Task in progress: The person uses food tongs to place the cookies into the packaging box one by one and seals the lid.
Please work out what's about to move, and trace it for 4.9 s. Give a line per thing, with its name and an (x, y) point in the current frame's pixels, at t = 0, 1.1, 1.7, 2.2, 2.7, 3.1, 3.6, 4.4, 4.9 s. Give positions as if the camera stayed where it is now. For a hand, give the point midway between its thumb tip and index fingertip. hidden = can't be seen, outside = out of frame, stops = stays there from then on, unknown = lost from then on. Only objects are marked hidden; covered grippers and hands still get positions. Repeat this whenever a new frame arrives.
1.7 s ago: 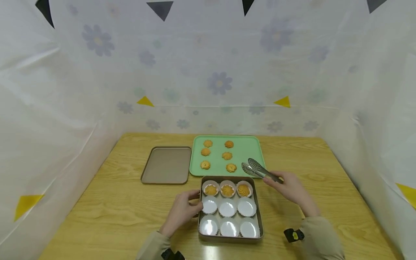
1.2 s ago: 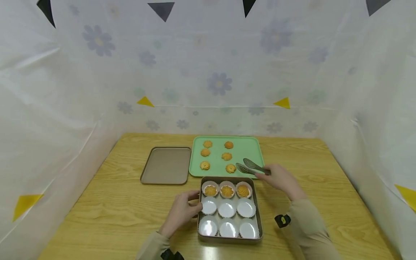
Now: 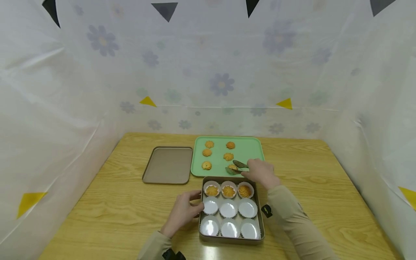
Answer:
metal food tongs: (240, 168) (239, 169) (239, 167) (238, 168) (235, 179) (231, 192) (226, 198) stops
round golden cookie: (233, 168) (233, 166) (232, 164) (229, 165) (221, 179) (216, 193) (213, 201) (210, 204) (210, 205)
right hand: (248, 175) (250, 175) (249, 174) (247, 173) (244, 183) (242, 197) (236, 199) stops

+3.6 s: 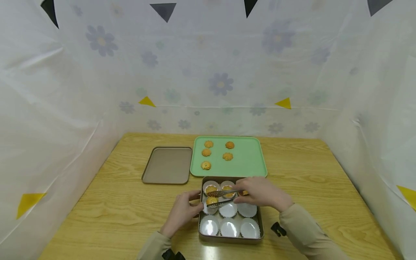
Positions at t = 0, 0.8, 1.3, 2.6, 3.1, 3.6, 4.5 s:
metal food tongs: (225, 197) (223, 197) (223, 198) (237, 168) (242, 162) (240, 159) (238, 157)
right hand: (235, 199) (234, 201) (232, 200) (244, 174) (248, 169) (248, 169) (244, 163)

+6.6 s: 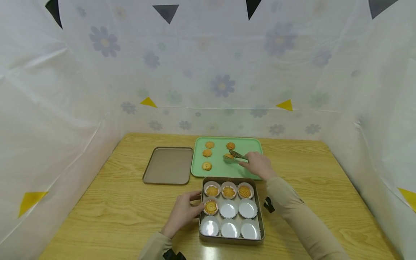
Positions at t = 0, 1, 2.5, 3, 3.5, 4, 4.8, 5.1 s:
metal food tongs: (238, 157) (243, 166) (248, 202) (247, 205) (247, 206) (246, 206) (244, 206) (240, 204)
flower-shaped golden cookie: (229, 155) (231, 161) (229, 198) (228, 204) (228, 207) (228, 207) (227, 207) (225, 206)
right hand: (244, 165) (250, 173) (256, 207) (254, 206) (253, 208) (252, 209) (252, 210) (248, 207)

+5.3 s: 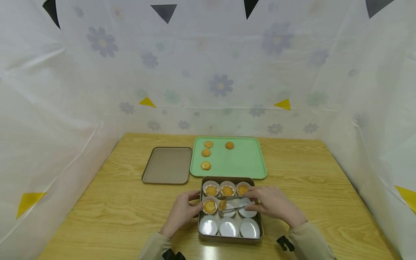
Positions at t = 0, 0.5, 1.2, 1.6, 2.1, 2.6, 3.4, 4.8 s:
metal food tongs: (238, 203) (241, 204) (242, 204) (238, 203) (242, 204) (242, 204) (242, 201) (250, 175)
right hand: (246, 205) (249, 205) (249, 205) (245, 202) (250, 204) (253, 204) (253, 202) (256, 179)

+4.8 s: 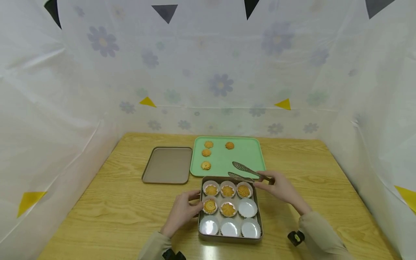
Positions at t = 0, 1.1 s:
metal food tongs: (250, 175) (240, 146)
right hand: (256, 179) (247, 153)

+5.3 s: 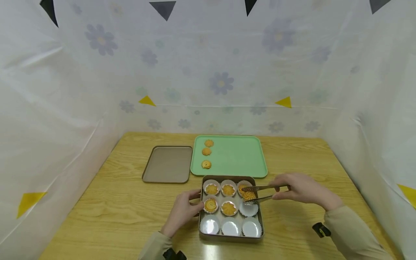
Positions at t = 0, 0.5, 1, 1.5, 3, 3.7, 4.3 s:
metal food tongs: (264, 193) (259, 197) (257, 198) (255, 198) (257, 196) (258, 184) (249, 172)
ridged golden-brown cookie: (249, 196) (248, 203) (248, 204) (245, 205) (246, 208) stops
right hand: (272, 193) (268, 196) (265, 197) (264, 197) (265, 197) (264, 188) (256, 176)

